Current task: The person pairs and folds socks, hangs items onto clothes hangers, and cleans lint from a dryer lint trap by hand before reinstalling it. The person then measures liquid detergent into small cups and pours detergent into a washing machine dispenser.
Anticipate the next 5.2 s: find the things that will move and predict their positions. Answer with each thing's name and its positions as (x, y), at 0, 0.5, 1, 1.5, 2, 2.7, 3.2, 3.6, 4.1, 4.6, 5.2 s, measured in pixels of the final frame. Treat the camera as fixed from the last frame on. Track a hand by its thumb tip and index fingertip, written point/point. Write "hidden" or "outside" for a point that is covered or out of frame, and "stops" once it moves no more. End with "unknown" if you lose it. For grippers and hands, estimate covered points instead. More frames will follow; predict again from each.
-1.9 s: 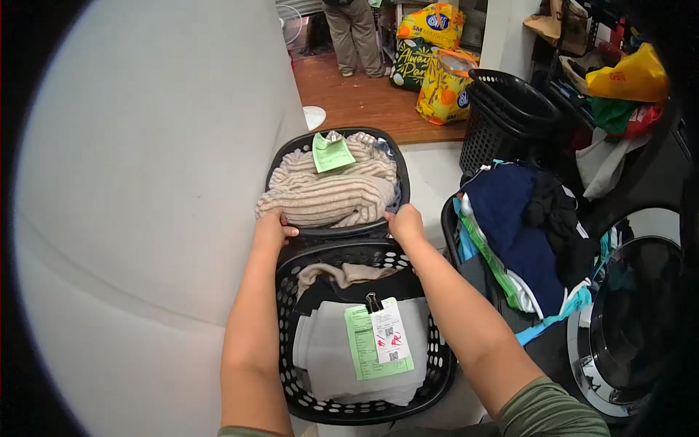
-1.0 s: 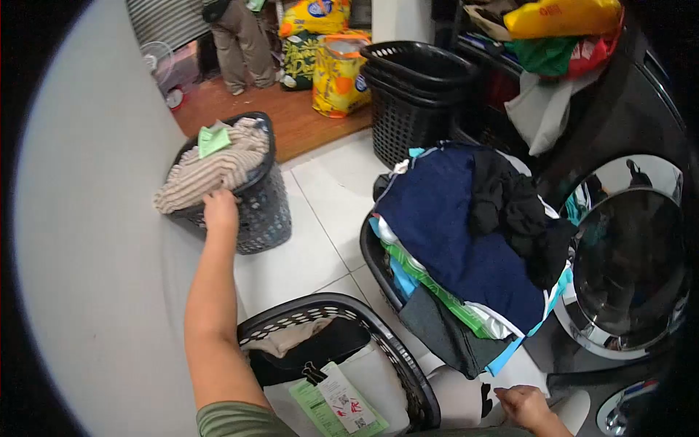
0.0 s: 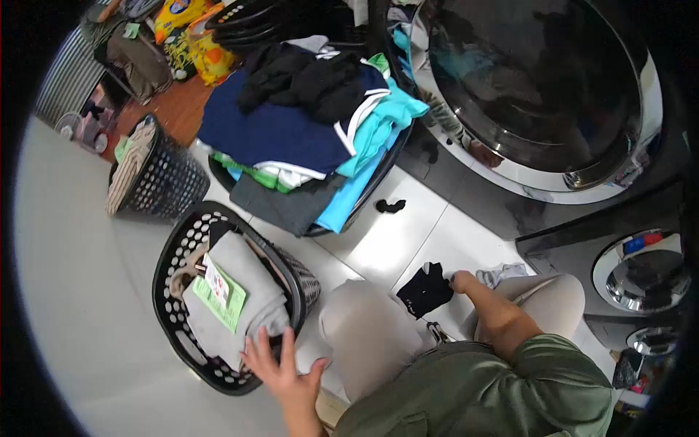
black basket with folded gray clothes: (232, 295) (197, 252) (174, 213) (155, 218) stops
long black sock: (390, 205) (390, 205) (393, 218) (562, 353) (574, 334) (579, 337) (406, 221) (250, 56) hidden hidden hidden
left hand: (321, 355)/(284, 332) (239, 289)/(229, 272) (204, 238)/(189, 217) (461, 295)/(463, 275) (499, 281)/(498, 274) (474, 291)/(474, 277) (255, 179)/(246, 173) (234, 73)/(218, 69) (448, 206)/(442, 176) (480, 256)/(483, 249) (469, 254)/(472, 247)
right hand: (450, 287)/(453, 285) (410, 239)/(406, 234) (394, 230)/(397, 225) (521, 334)/(522, 306) (559, 306)/(565, 292) (586, 270)/(588, 265) (495, 147)/(486, 144) (323, 2)/(320, 1) unknown

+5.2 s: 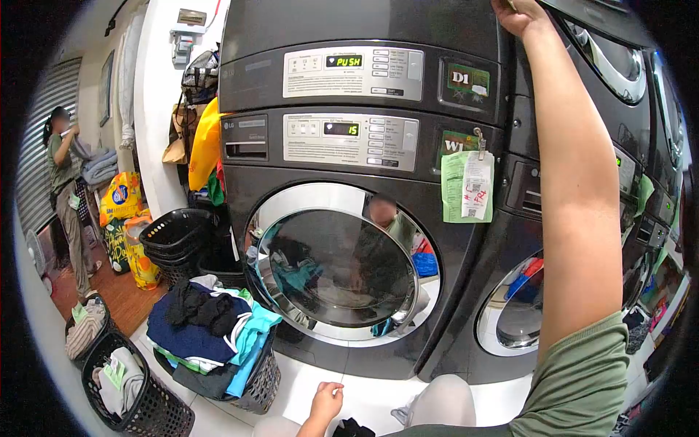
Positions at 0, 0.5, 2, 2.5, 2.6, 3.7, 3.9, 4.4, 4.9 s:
black basket with navy and turquoise clothes: (213, 341) (213, 341) (211, 345) (205, 407) (203, 416) outside stops
green laundry ticket with receipt and clip: hidden hidden (326, 404) (293, 408) (292, 421) (189, 430) (180, 416) (181, 411) (173, 412)
left hand: (340, 391)/(342, 387) (341, 392)/(342, 389) (198, 385)/(204, 383) outside outside (113, 419)/(115, 416) (154, 403)/(144, 401) (161, 407)/(153, 404) outside
right hand: outside outside (336, 384)/(329, 368) (279, 387)/(279, 391) (272, 399)/(274, 402) (167, 408)/(157, 403) (158, 398)/(150, 390) (155, 397)/(154, 391) (311, 405)/(306, 394)

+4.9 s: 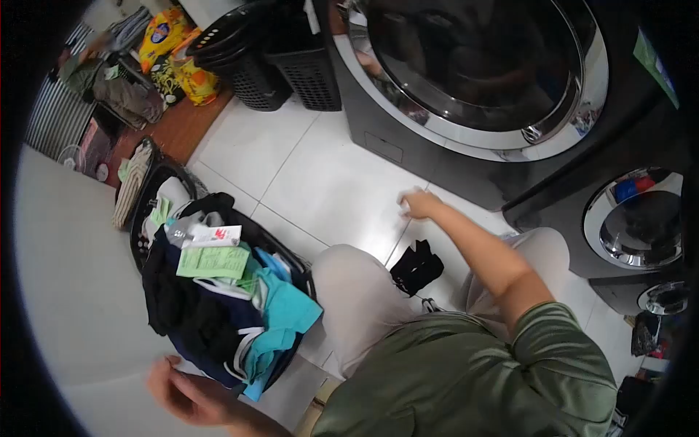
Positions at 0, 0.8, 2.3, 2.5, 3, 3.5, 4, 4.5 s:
black ankle sock with white trim: (413, 265) (420, 227) (335, 189) (329, 207) (411, 193) (377, 189) (397, 208) (424, 210)
black ankle sock with white trim: (426, 272) hidden (379, 236) (383, 214) (447, 212) (443, 219) (474, 186) (475, 233)
left hand: (180, 359)/(165, 349) (417, 238)/(403, 210) (338, 185)/(337, 177) (322, 187)/(323, 185) (410, 204)/(426, 195) (398, 195)/(391, 178) (416, 219)/(394, 187) (451, 235)/(438, 207)
right hand: (394, 223)/(390, 205) (433, 210)/(429, 204) (383, 243)/(389, 239) (391, 209)/(392, 207) (456, 175)/(444, 180) (483, 249)/(473, 236) (521, 197)/(524, 191) (468, 267)/(472, 224)

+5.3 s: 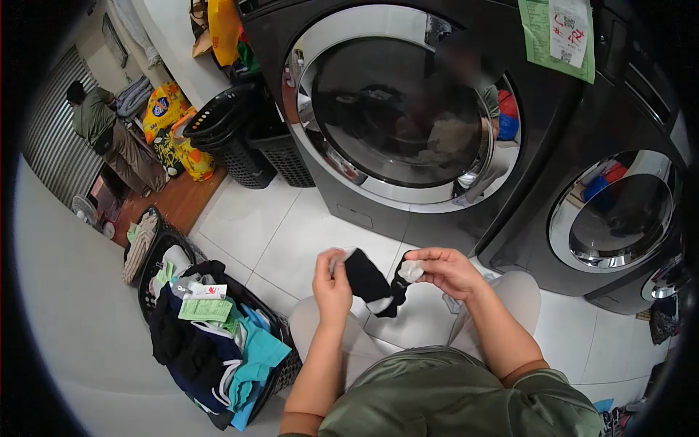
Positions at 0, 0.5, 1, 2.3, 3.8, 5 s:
black ankle sock with white trim: (367, 280) (396, 281) (394, 300) (473, 266) hidden hidden
black ankle sock with white trim: (400, 286) (416, 289) (402, 311) (485, 281) hidden hidden
small light gray cloth: (452, 303) (452, 303) (452, 303) (601, 283) hidden hidden
left hand: (347, 265)/(348, 254) (399, 278)/(392, 272) (374, 270)/(374, 278) (455, 239)/(442, 230) unknown
right hand: (422, 266)/(408, 259) (407, 268)/(403, 268) (399, 266)/(397, 264) (596, 271)/(602, 272) unknown

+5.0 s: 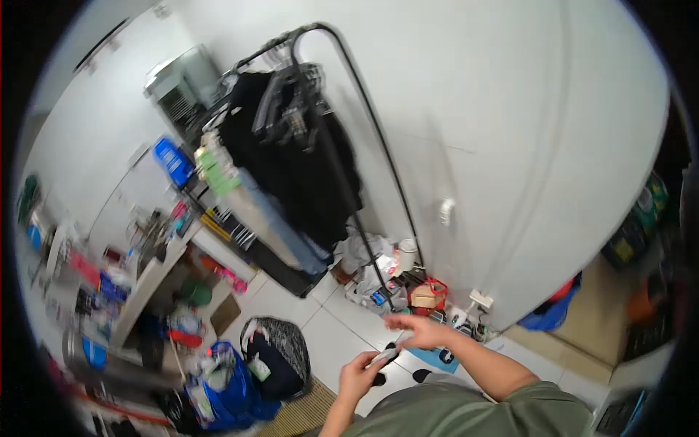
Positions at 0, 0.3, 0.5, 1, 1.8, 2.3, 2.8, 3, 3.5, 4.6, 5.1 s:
black ankle sock with white trim: (484, 420) (454, 365) (466, 357) (263, 205) (273, 158) (270, 157) (265, 144) (267, 141) (272, 140) (256, 145) (256, 145)
black ankle sock with white trim: (489, 418) (461, 369) (473, 359) (278, 213) (295, 168) (290, 171) (286, 161) (286, 159) (286, 154) (271, 158) (268, 168)
black plastic clothes hanger: (300, 109) (300, 109) (300, 109) (300, 109) (296, 105) (294, 105) (285, 100) (285, 98) (287, 95) (270, 95) (274, 89)
metal clip: hidden hidden hidden hidden (219, 123) (219, 123) (219, 123) (219, 123) (219, 123) (219, 123) (248, 131)
left hand: (384, 362)/(379, 358) (454, 348)/(452, 340) (462, 337)/(460, 327) (295, 188)/(294, 195) (308, 131)/(306, 130) (303, 136)/(302, 135) (293, 133)/(293, 133) (292, 134)/(291, 133) (289, 128)/(289, 128) (285, 141)/(282, 137) (281, 144)/(279, 139)
right hand: (396, 337)/(390, 321) (466, 345)/(469, 340) (478, 329)/(479, 325) (353, 135)/(347, 120) (312, 119)/(304, 109) (300, 123)/(297, 115) (297, 125)/(296, 117) (299, 124)/(299, 113) (303, 124)/(298, 109) (312, 88)/(318, 87) (248, 135)/(245, 118)

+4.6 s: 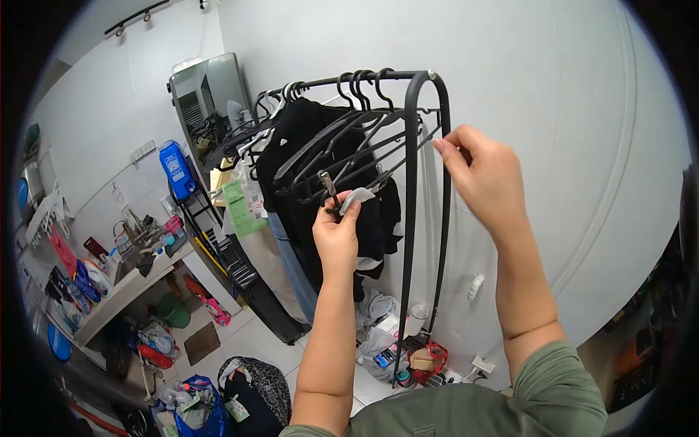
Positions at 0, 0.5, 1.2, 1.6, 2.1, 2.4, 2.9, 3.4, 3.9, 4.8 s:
black ankle sock with white trim: (367, 232) (360, 244) (345, 241) (346, 246) (377, 237) hidden hidden hidden hidden hidden
black plastic clothes hanger: (380, 147) (378, 139) (351, 158) (361, 151) (401, 156) hidden hidden hidden hidden hidden
metal clip: (327, 184) (325, 182) (340, 176) (340, 191) (347, 189) hidden hidden hidden hidden hidden
left hand: (357, 202)/(351, 195) (350, 203)/(347, 196) (338, 202)/(334, 195) (337, 201)/(332, 194) (342, 226)/(328, 214) (408, 329)/(402, 320) outside unknown
right hand: (434, 156)/(438, 157) (323, 186)/(319, 162) (341, 170)/(344, 165) (343, 188)/(343, 184) (412, 261)/(400, 242) (481, 390)/(487, 391) outside unknown

